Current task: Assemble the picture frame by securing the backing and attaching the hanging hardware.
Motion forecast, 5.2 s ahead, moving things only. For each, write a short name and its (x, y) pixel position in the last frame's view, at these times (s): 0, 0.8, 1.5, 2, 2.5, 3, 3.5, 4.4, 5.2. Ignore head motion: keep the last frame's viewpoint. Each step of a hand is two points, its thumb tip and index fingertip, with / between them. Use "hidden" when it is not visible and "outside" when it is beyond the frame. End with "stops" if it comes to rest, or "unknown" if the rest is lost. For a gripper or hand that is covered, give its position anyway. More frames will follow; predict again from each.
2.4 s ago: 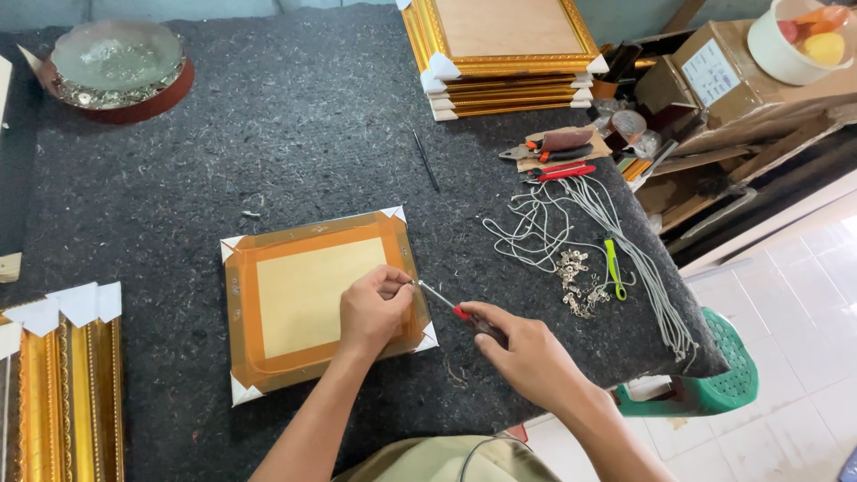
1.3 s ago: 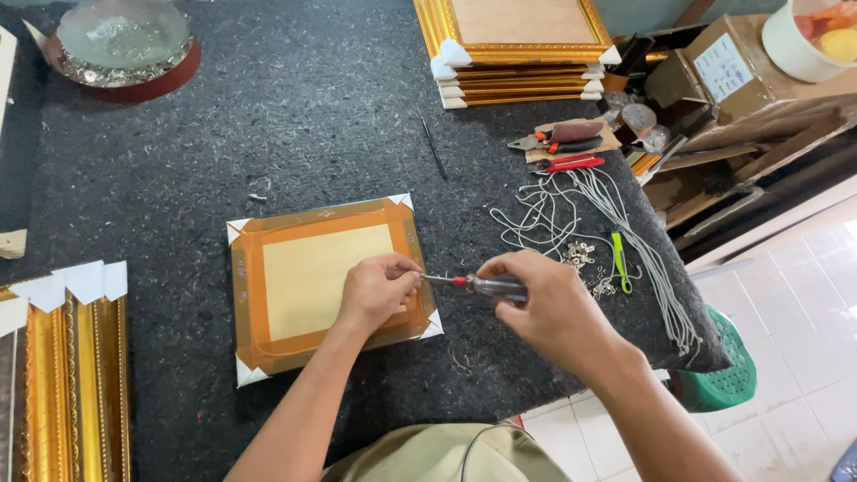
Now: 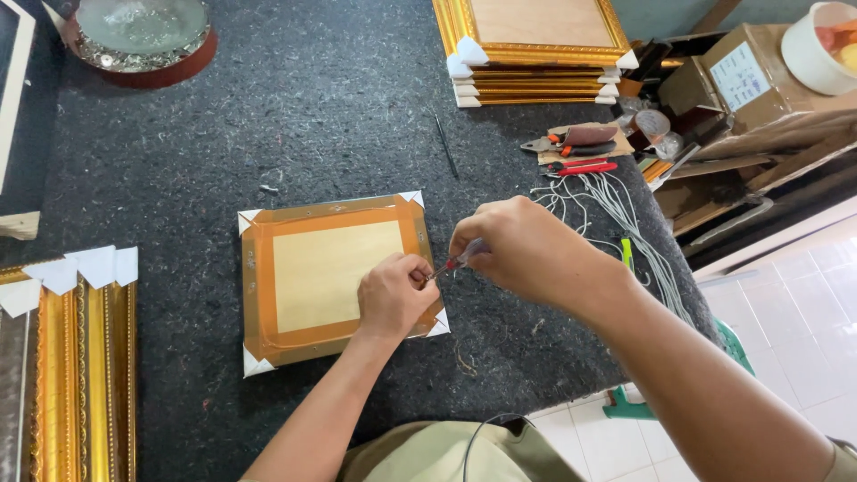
screwdriver with clear and red handle: (459, 260) (460, 259) (459, 256) (465, 254) (475, 256) (464, 261) (464, 254) (489, 248) (456, 257)
right hand: (473, 258)/(463, 257) (456, 229)/(490, 246) (451, 228)/(493, 241) (482, 247)/(471, 248) (512, 255)/(481, 240) (461, 244)/(498, 247) (469, 234)/(484, 245) (513, 238)/(487, 234) (466, 252)/(456, 259)

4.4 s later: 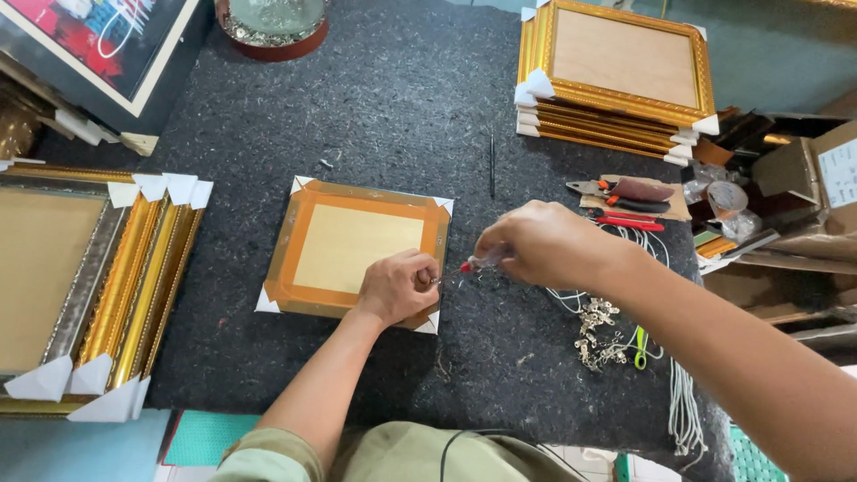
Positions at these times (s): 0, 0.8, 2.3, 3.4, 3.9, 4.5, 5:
screwdriver with clear and red handle: (478, 262) (446, 261) (449, 261) (440, 269) (459, 263) stops
right hand: (501, 259)/(482, 250) (455, 259)/(448, 264) (456, 238)/(463, 246) (462, 271)/(448, 265) (483, 275)/(474, 248) (481, 272)/(469, 243) (469, 249)/(493, 271)

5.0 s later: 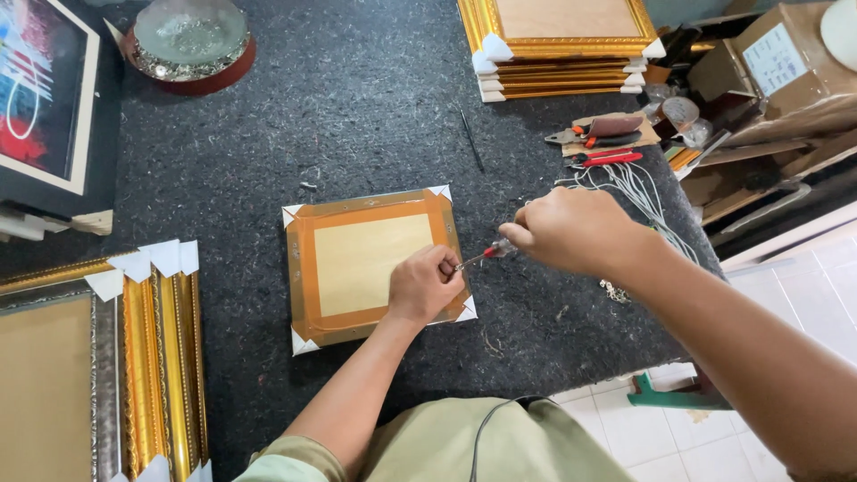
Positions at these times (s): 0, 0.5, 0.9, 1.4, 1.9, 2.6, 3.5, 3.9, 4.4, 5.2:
screwdriver with clear and red handle: (497, 249) (491, 247) (500, 247) (484, 244) (497, 242) (498, 258) (518, 260) (486, 266) (498, 268) (497, 265)
small metal ring hanger: (458, 268) (457, 268) (459, 267) (458, 268) (457, 267) (455, 269) (475, 275) (471, 273) (466, 272) (464, 264)
right hand: (508, 228)/(531, 242) (501, 225)/(503, 229) (530, 243)/(504, 235) (498, 235)/(481, 235) (532, 248)/(502, 226) (515, 253)/(523, 254) (494, 274)/(505, 275) (475, 281)/(477, 274) (465, 278)/(472, 277) (491, 284)/(489, 268)

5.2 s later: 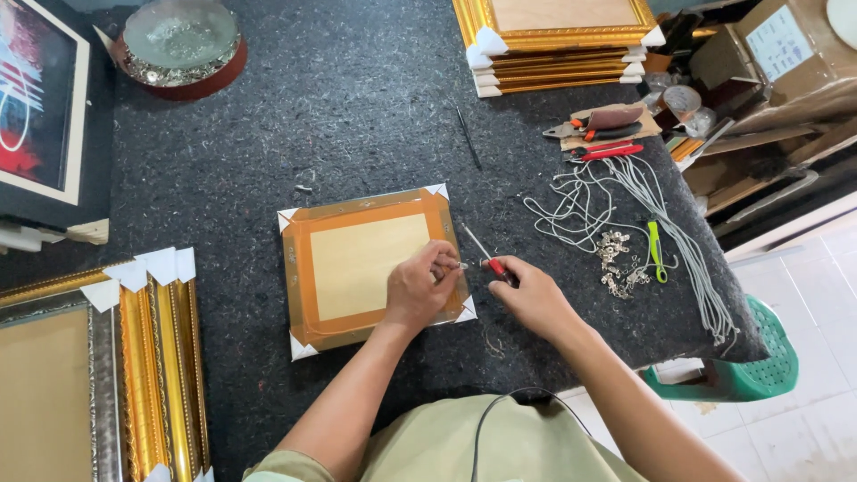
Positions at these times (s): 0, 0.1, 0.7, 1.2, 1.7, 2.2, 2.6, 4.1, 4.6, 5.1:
screwdriver with clear and red handle: (495, 265) (495, 266) (503, 282) (504, 288) (505, 267) (494, 246) (493, 231) (479, 252) (479, 257) (470, 254)
right hand: (489, 285)/(487, 268) (491, 286)/(489, 267) (511, 304)/(499, 279) (518, 311)/(502, 288) (524, 285)/(510, 260) (511, 251)/(495, 233) (505, 234)/(491, 209) (488, 248)/(479, 246) (481, 253)/(514, 236) (467, 236)/(488, 242)

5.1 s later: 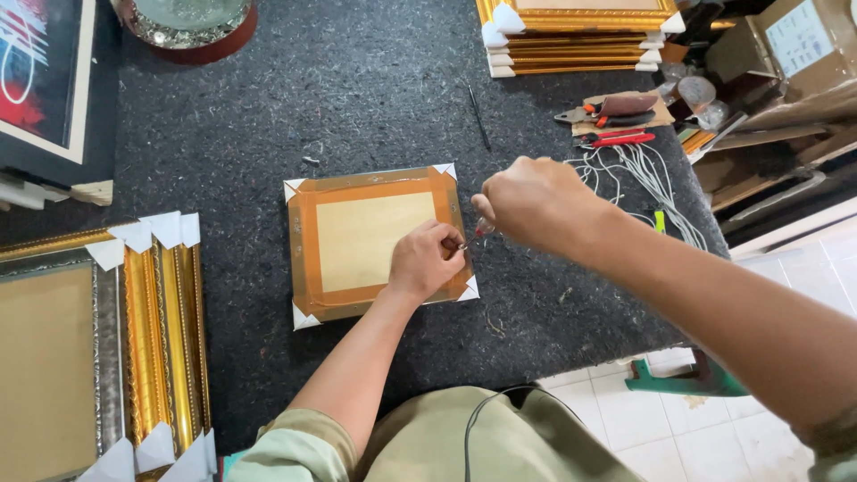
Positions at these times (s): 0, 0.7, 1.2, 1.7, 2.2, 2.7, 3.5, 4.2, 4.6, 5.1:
screwdriver with clear and red handle: (482, 228) (495, 224) (492, 229) (493, 224) (505, 220) (500, 220) (494, 219) (495, 219) (485, 232) (490, 221)
right hand: (480, 208)/(500, 216) (506, 199)/(514, 209) (518, 223)/(496, 226) (532, 208)/(511, 213) (515, 216)/(548, 204) (511, 189)/(527, 209) (500, 205)/(517, 211) (499, 191)/(513, 207) (521, 212)/(493, 233) (495, 206)/(527, 202)

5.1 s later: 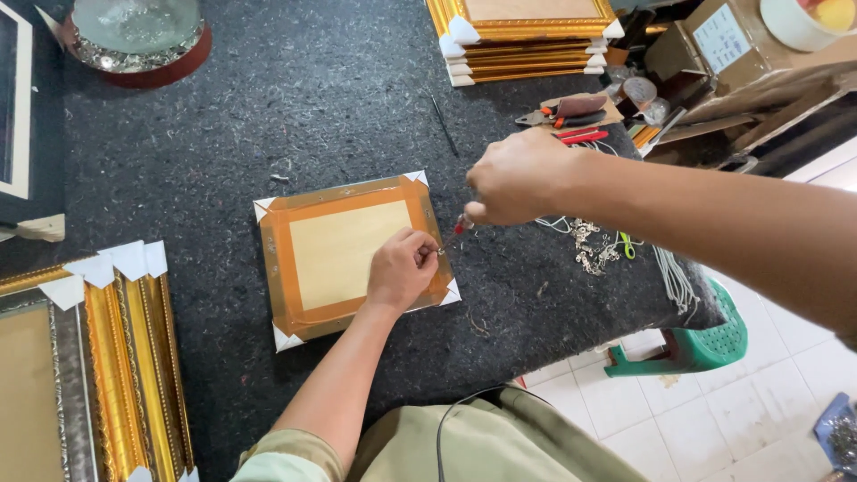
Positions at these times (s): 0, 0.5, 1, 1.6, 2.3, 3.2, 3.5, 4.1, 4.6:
screwdriver with clear and red handle: (463, 224) (459, 223) (455, 232) (454, 230) (455, 230) (454, 223) (467, 214) (452, 215) (445, 226)
right hand: (467, 208)/(497, 202) (459, 207)/(470, 213) (469, 222)/(459, 231) (473, 213)/(465, 225) (479, 206)/(466, 225) (448, 211)/(447, 216) (484, 205)/(460, 192) (446, 193)/(453, 193) (462, 215)/(452, 220)

